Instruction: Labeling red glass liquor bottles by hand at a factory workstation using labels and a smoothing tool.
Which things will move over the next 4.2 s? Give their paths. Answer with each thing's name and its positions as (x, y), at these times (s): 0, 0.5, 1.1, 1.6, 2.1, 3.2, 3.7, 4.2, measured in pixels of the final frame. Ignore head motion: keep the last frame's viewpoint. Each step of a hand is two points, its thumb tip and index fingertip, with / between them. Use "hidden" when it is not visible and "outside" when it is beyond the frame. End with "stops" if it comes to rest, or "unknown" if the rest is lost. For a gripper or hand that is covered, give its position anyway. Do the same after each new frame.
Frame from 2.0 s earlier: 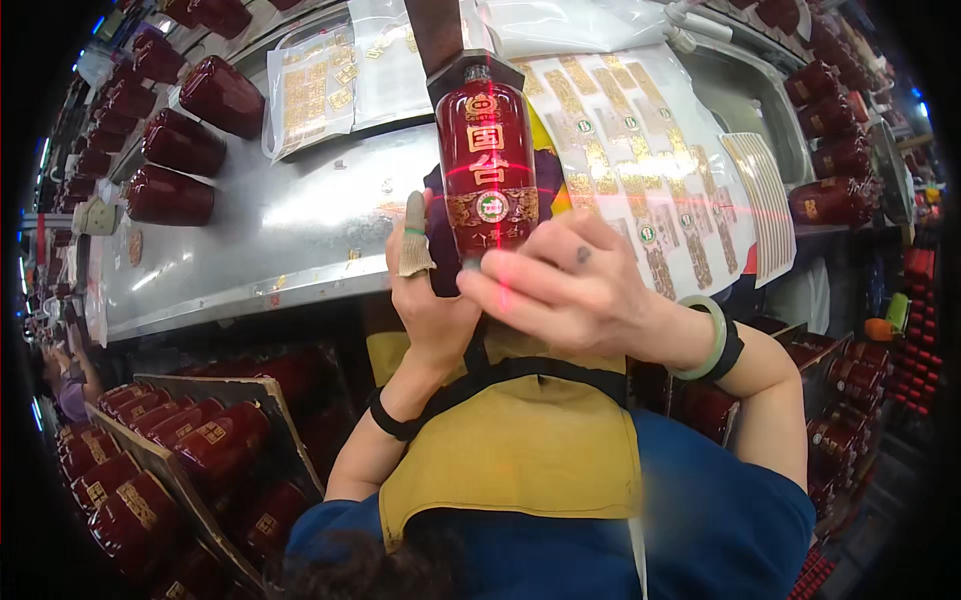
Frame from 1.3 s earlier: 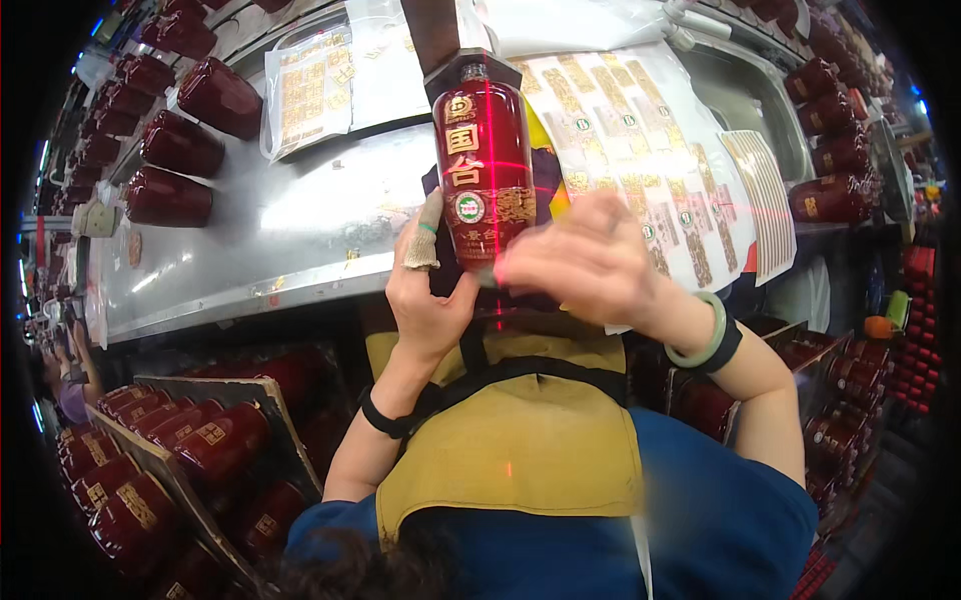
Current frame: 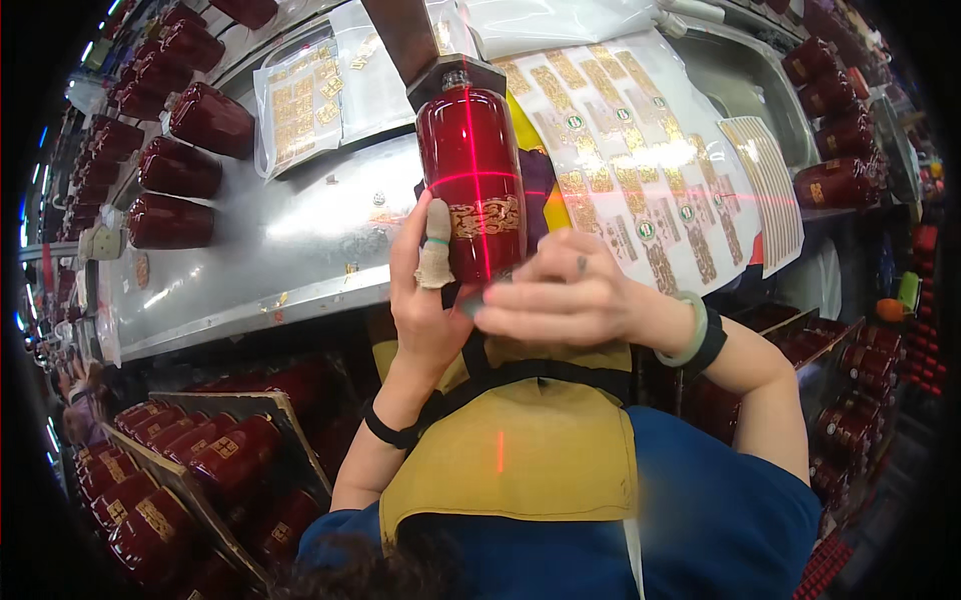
dark flat smoothing scraper: (478, 300) (531, 204) (486, 273) (503, 217) (513, 208) (477, 286) (629, 144) (609, 201)
left hand: (476, 265)/(445, 203) (484, 261)/(454, 200) (468, 267)/(433, 203) (480, 258)/(424, 191) (486, 264)/(437, 197) (479, 261)/(429, 196) (489, 252)/(501, 202) (376, 126)/(337, 122)
right hand: (512, 308)/(492, 315) (538, 190)/(547, 166) (513, 254)/(503, 241) (528, 239)/(512, 233) (541, 228)/(526, 209) (508, 287)/(494, 293) (635, 136)/(642, 117) (604, 170)/(593, 146)

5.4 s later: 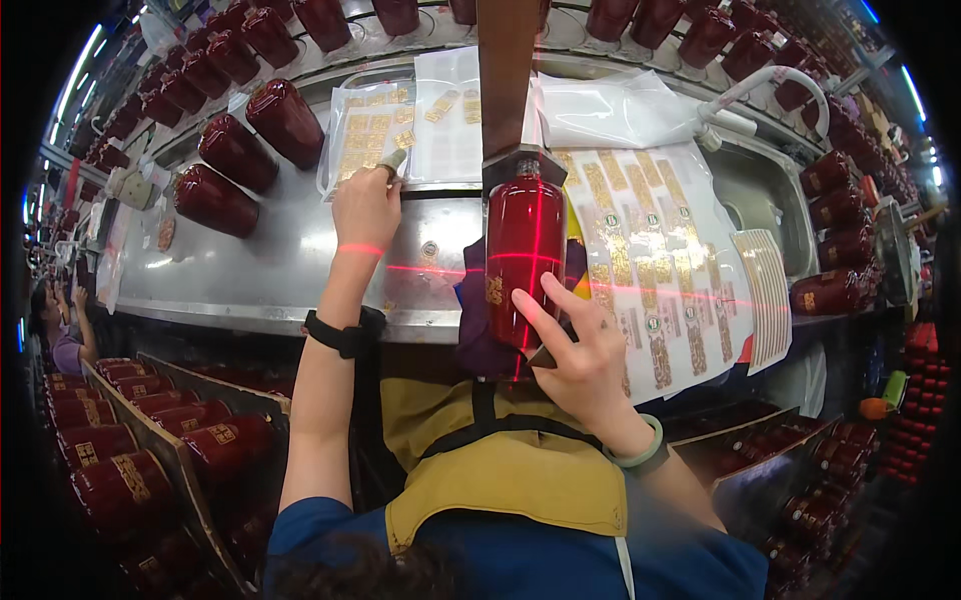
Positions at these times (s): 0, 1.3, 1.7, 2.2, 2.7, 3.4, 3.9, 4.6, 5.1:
dark flat smoothing scraper: hidden (580, 250) (587, 255) (593, 255) (589, 255) (590, 250) (558, 311) (555, 305) (565, 295)
square gold four-character label: (398, 162) (529, 249) (527, 247) stops
left hand: (394, 186)/(389, 181) (520, 246)/(512, 225) (516, 235)/(497, 198) (493, 218)/(493, 198) (518, 235)/(491, 190) (499, 219)/(493, 191) (520, 234)/(490, 191) (518, 232)/(491, 189) (503, 225)/(484, 190)
right hand: (547, 346)/(519, 296) (535, 241)/(557, 205) (538, 247)/(565, 205) (553, 244)/(567, 206) (538, 252)/(563, 206) (548, 241)/(561, 205) (562, 292)/(565, 275) (558, 287)/(561, 270) (576, 273)/(574, 256)

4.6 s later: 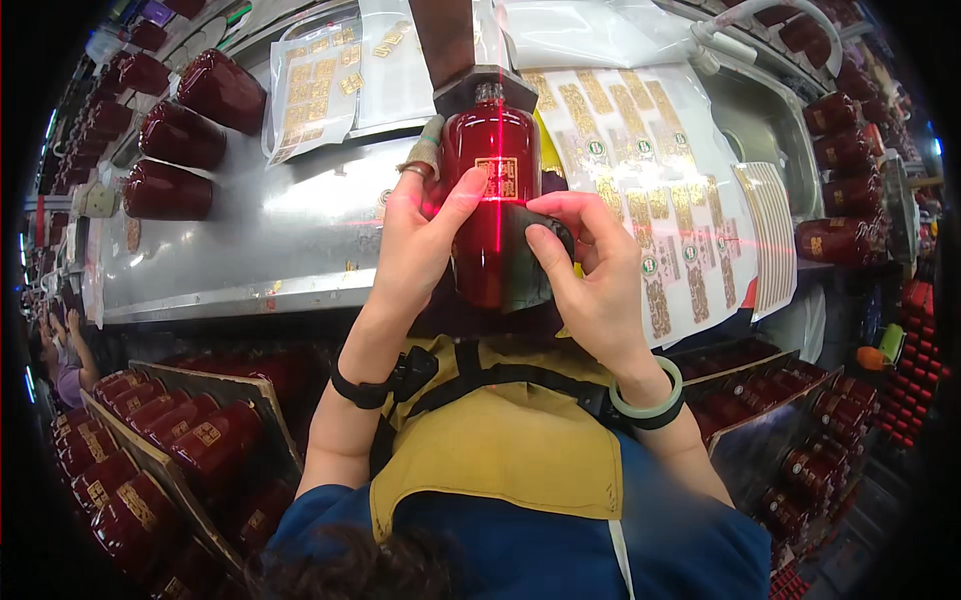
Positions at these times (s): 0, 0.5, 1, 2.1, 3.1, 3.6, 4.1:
dark flat smoothing scraper: (532, 255) (543, 243) (565, 186) (564, 178) (565, 171) (566, 171) (568, 187)
left hand: (480, 171)/(448, 123) (461, 164)/(441, 126) (478, 173)/(446, 125) (481, 165)/(444, 120) (477, 169)/(443, 123) stops
right hand: (534, 233)/(536, 212) (554, 215)/(551, 195) (506, 181)/(529, 173) (509, 171)/(528, 169) (504, 165)/(529, 159) (508, 165)/(527, 157) (506, 192)/(531, 172)

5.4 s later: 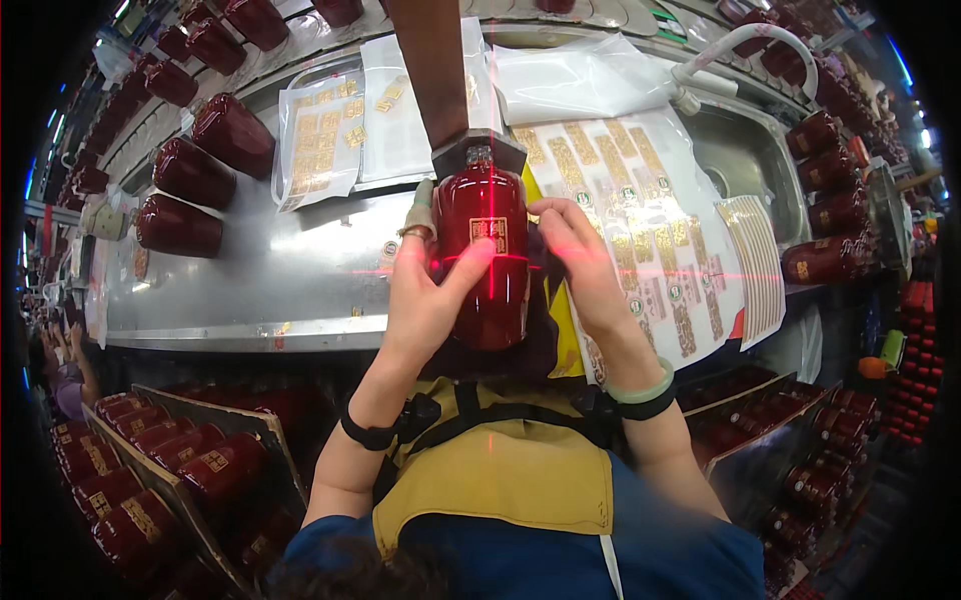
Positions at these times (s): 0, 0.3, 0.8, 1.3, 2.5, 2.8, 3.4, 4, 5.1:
red glass bottle: (483, 250) (483, 251) (474, 264) (474, 254) (485, 254) (486, 251) (411, 272) (93, 200) (147, 166)
dark flat smoothing scraper: (541, 247) (507, 216) hidden hidden hidden (568, 201) (694, 262) hidden hidden
square gold four-character label: (488, 235) (490, 236) (462, 235) (455, 233) (487, 232) (462, 228) hidden hidden hidden
left hand: (484, 239)/(448, 187) (499, 244)/(460, 188) (343, 259)/(368, 207) (339, 253)/(377, 201) (356, 265)/(412, 216) (410, 214)/(436, 206) (462, 334)/(383, 234) (102, 178)/(82, 213) (190, 200)/(157, 216)
right hand: (523, 228)/(527, 205) (520, 217)/(490, 166) (467, 208)/(467, 191) (525, 238)/(513, 230) (489, 314)/(466, 316) (582, 221)/(563, 181) (628, 274)/(633, 238) (632, 221)/(630, 209) (571, 267)/(571, 252)

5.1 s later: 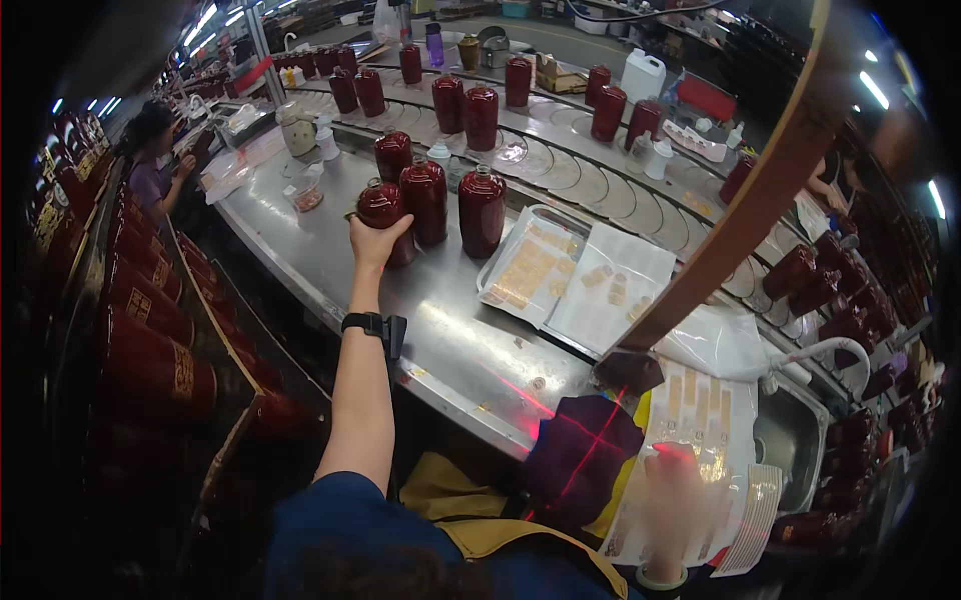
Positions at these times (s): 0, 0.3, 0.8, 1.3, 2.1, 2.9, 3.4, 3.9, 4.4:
red glass bottle: (386, 222) (450, 293) (610, 437) (608, 423) (611, 421) (602, 420) (607, 423) stops
dark flat smoothing scraper: hidden (655, 476) (631, 476) (608, 476) hidden hidden (603, 479) (635, 439) (662, 398)
long gold brand logo label: (617, 289) (617, 289) (617, 289) (608, 287) hidden (574, 323) (576, 330) (625, 396) (617, 398)
left hand: (411, 215)/(371, 194) (451, 282)/(435, 249) (630, 397)/(623, 392) (600, 308)/(598, 295) (563, 339)/(574, 325) (557, 334)/(576, 322) (575, 335)/(597, 304) (606, 433)/(627, 413) (622, 422)/(613, 372)
right hand: (650, 460)/(657, 451) (627, 468)/(643, 452) (568, 494)/(650, 428) (574, 472)/(646, 427) (569, 466)/(653, 418) (576, 470)/(643, 425) (578, 480)/(644, 428) (582, 483)/(647, 430) (638, 380)/(645, 377)

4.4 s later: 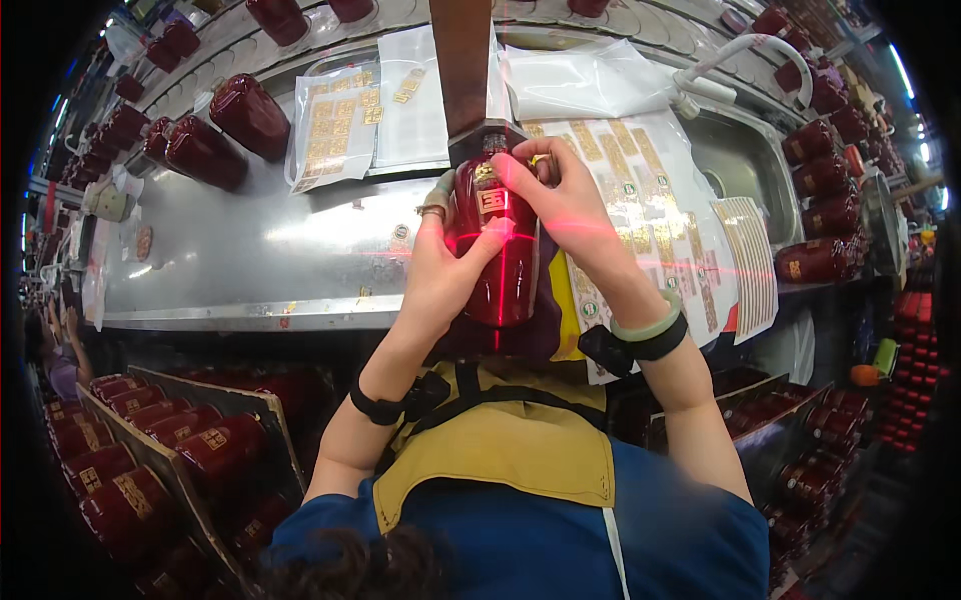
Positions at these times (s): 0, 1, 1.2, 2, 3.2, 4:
dark flat smoothing scraper: (547, 171) (560, 181) (560, 181) (569, 183) (498, 168) (563, 240)
right hand: (499, 165)/(512, 157) (504, 179)/(515, 165) (504, 179)/(515, 164) (521, 175)/(523, 164) (531, 165)/(503, 154) (513, 246)/(537, 203)

